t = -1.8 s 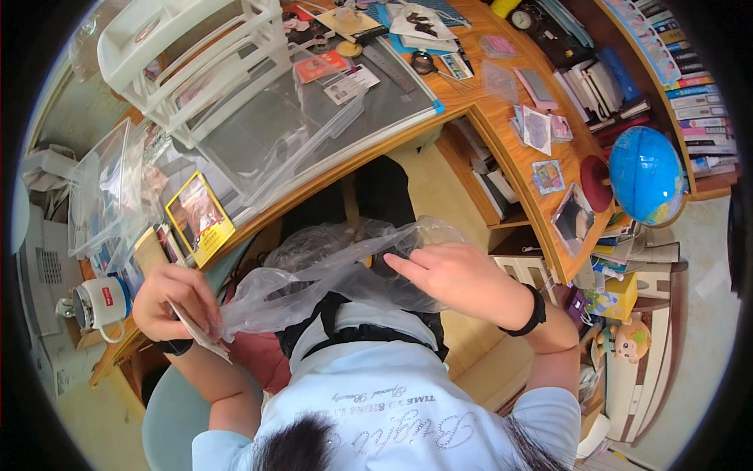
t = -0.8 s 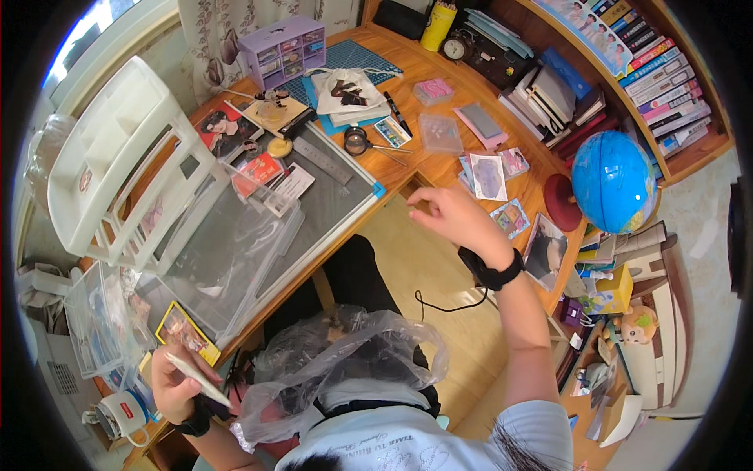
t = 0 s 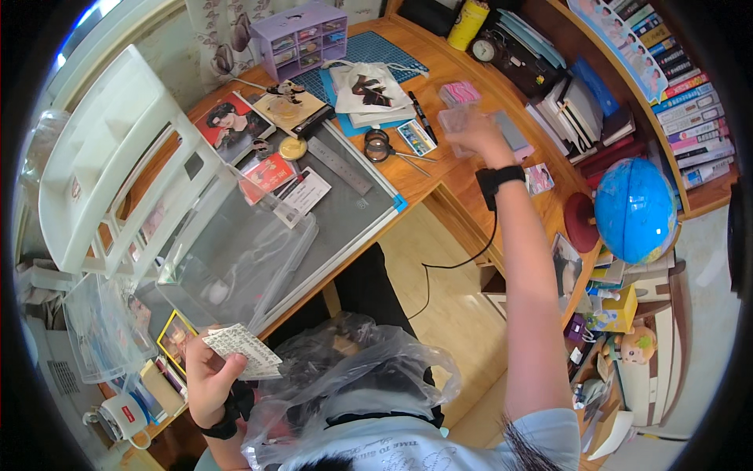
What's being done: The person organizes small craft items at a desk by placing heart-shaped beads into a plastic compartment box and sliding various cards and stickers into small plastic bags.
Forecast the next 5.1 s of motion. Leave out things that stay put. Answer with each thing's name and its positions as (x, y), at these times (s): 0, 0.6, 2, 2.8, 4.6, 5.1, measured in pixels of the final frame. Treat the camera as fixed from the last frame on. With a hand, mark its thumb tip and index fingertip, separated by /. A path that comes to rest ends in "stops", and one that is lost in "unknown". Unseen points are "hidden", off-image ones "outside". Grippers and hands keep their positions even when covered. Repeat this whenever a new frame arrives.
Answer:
clear hinged plastic box: (461, 127) (337, 313) (309, 398) (312, 374) (180, 401) (208, 415)
stack of handwritten paper notes: (245, 351) (250, 353) (247, 358) (250, 359) (181, 361) (181, 361)
small colorful beads: hidden (333, 305) (319, 379) (321, 360) (182, 381) (212, 393)
left hand: (239, 356)/(231, 332) (241, 369)/(236, 342) (239, 376)/(233, 351) (244, 380)/(240, 353) (217, 419)/(168, 317) (250, 440)/(188, 335)
right hand: (447, 138)/(464, 110) (398, 322)/(333, 245) (391, 381)/(296, 395) (391, 366)/(303, 354) (243, 417)/(159, 343) (236, 404)/(168, 338)

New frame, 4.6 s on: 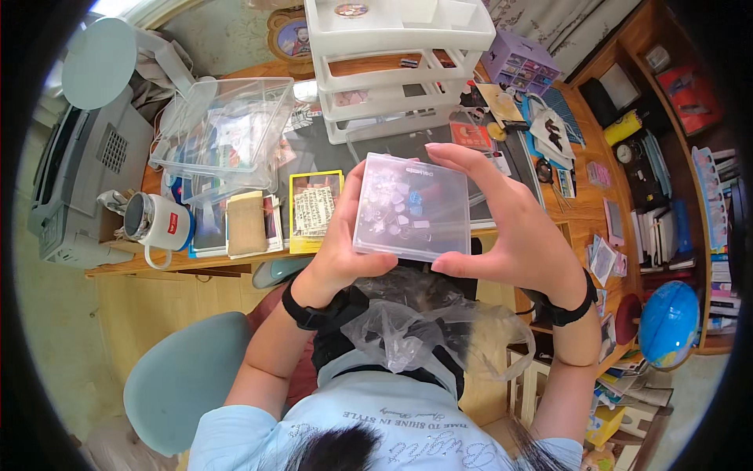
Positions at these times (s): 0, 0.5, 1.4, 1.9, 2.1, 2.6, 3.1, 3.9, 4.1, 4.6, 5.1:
clear hinged plastic box: (412, 208) (420, 241) (412, 238) (396, 245) (410, 267) (417, 279) (417, 281) stops
small colorful beads: (386, 205) (399, 236) (392, 231) (370, 204) (386, 220) (396, 232) (394, 234) (395, 234) (398, 233) (401, 235) (406, 236)
left hand: (401, 257)/(385, 157) (404, 300)/(400, 181) (390, 286)/(387, 188) (392, 259)/(352, 169) (404, 278)/(369, 179) (410, 288)/(383, 187) (406, 289)/(380, 184) (412, 290)/(394, 186) stops
right hand: (443, 265)/(436, 154) (430, 255)/(409, 164) (430, 226)/(417, 195) (450, 334)/(438, 319) (461, 264)/(459, 252) (445, 254)/(454, 246) (439, 256)/(430, 235) (424, 261)/(417, 243) (433, 254)/(429, 238) (437, 238)/(433, 221) (448, 231)/(428, 195)

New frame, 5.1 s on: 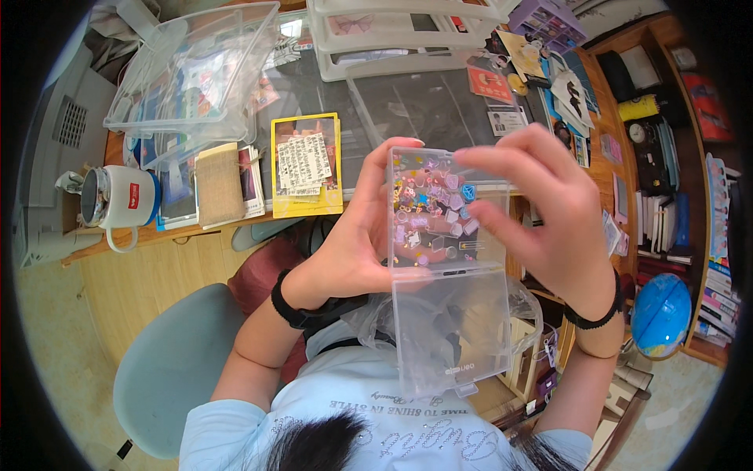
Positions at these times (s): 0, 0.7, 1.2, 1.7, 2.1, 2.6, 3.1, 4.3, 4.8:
large clear plastic bag: (379, 325) (379, 325) (379, 325) (440, 336) (443, 335) (437, 325) (423, 319) (413, 274) (409, 270)
clear hinged plastic box: (448, 271) (473, 225) (536, 327) (486, 342) (484, 332) (467, 322) (465, 319) (441, 279) (442, 284)
small colorful beads: (431, 206) (442, 182) (513, 301) (462, 321) (474, 309) (445, 311) (447, 304) hidden hidden
left hand: (437, 282)/(408, 133) (451, 256)/(384, 113) (401, 395)/(436, 389) (422, 371)/(443, 370) (422, 374)/(443, 367) (416, 325)/(447, 317) (412, 361)/(463, 286) (417, 377)/(436, 234) (410, 376)/(432, 232)
right hand: (486, 205)/(470, 158) (517, 187)/(485, 184) (569, 292)/(546, 291) (508, 322)/(492, 322) (508, 323)/(493, 323) (489, 315)/(479, 309) (492, 308)/(480, 304) (458, 302)/(458, 283) (475, 308)/(473, 293)

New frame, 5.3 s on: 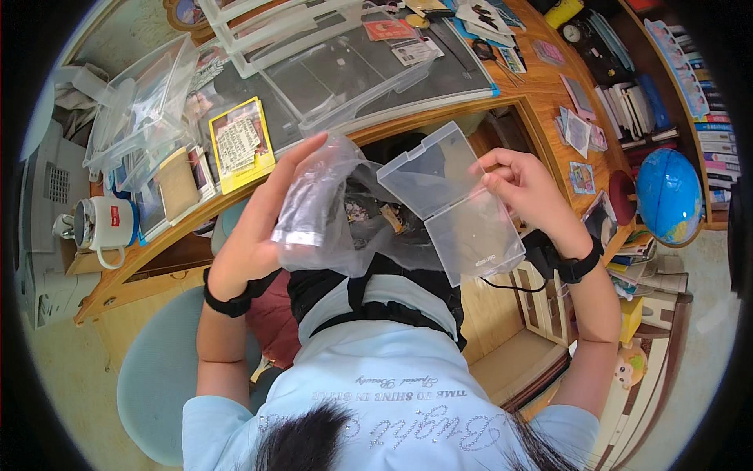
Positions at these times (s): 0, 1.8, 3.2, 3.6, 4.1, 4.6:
large clear plastic bag: (359, 212) (378, 244) stops
clear hinged plastic box: (453, 203) (375, 85) (152, 218) (146, 229) (151, 234) (214, 167)
stack of handwritten paper notes: (238, 144) (238, 144) (238, 155) (253, 144) (246, 128) (218, 195)
left hand: (323, 245)/(324, 140) (347, 172)/(333, 68) (112, 249)/(122, 211) (115, 257)/(124, 218) (117, 252)/(130, 215) (169, 172)/(195, 137)
right hand: (485, 181)/(474, 175) (457, 117)/(452, 114) (248, 156)/(229, 132) (268, 157)/(245, 119) (253, 120)/(242, 103) (222, 172)/(199, 158)

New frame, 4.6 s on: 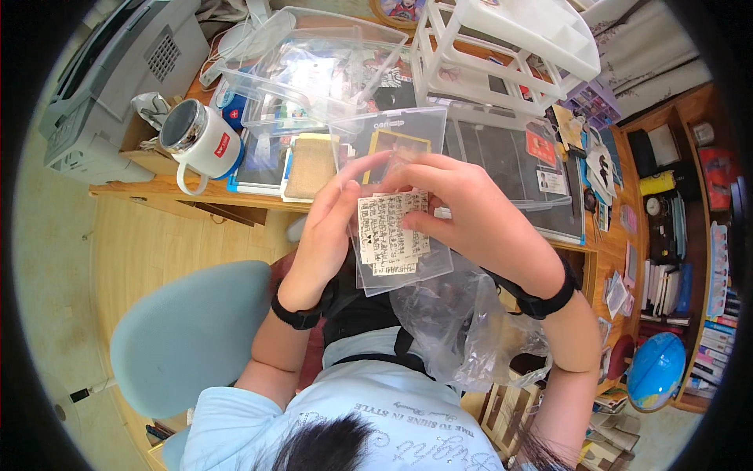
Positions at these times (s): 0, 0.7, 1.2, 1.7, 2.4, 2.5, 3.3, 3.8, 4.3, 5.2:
clear hinged plastic box: (394, 200) (416, 209) (424, 207) (431, 213) (422, 213) (416, 204) (359, 178) (370, 167) (362, 174) (362, 174)
stack of handwritten paper notes: (392, 232) (407, 248) (415, 247) (432, 254) (430, 250) (425, 242) (390, 188) (393, 171) stops
small plastic sleeve with note and stickers: hidden hidden hidden hidden (462, 158) (481, 134) (529, 155) (488, 172) (492, 177) (445, 166)
left hand: (351, 173)/(381, 152) (381, 173)/(408, 156) (384, 171)/(410, 151) (398, 181)/(418, 160) (387, 178)/(411, 159) (381, 174)/(405, 152) (322, 164)/(336, 135) (360, 186)/(341, 156) (304, 211)/(228, 194) (324, 219)/(341, 228)
right hand: (411, 218)/(399, 190) (434, 240)/(420, 215) (433, 225)/(431, 199) (439, 215)/(436, 198) (495, 153)/(488, 135) (510, 146)/(497, 109) (548, 176)/(549, 168) (515, 195)/(520, 185) (520, 200)/(525, 189) (478, 187)/(474, 158)

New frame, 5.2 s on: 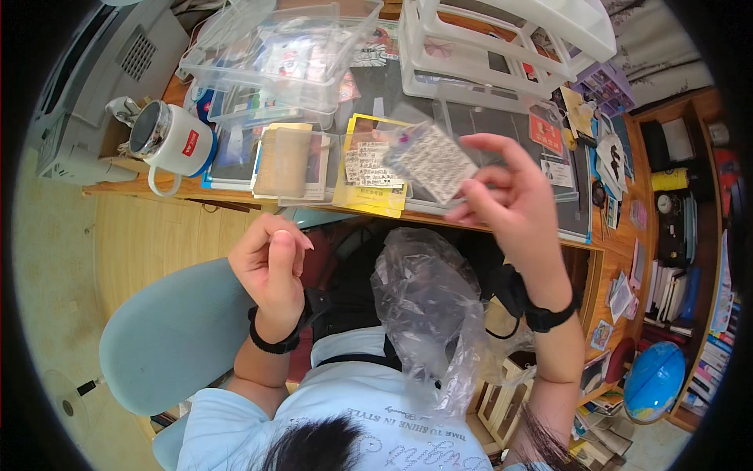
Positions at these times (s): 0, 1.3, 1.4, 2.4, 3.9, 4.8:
small plastic sleeve with note and stickers: (429, 159) (445, 291) (444, 290) (453, 274) stops
left hand: (281, 228)/(303, 235) (437, 286)/(459, 252) (436, 282)/(458, 252) (452, 306)/(469, 244) (465, 290)/(475, 251) (461, 295)/(472, 259)
right hand: (469, 185)/(466, 149) (474, 284)/(472, 237) (474, 286)/(471, 238) (493, 285)/(484, 238) (508, 267)/(513, 260) (496, 267)/(498, 255)

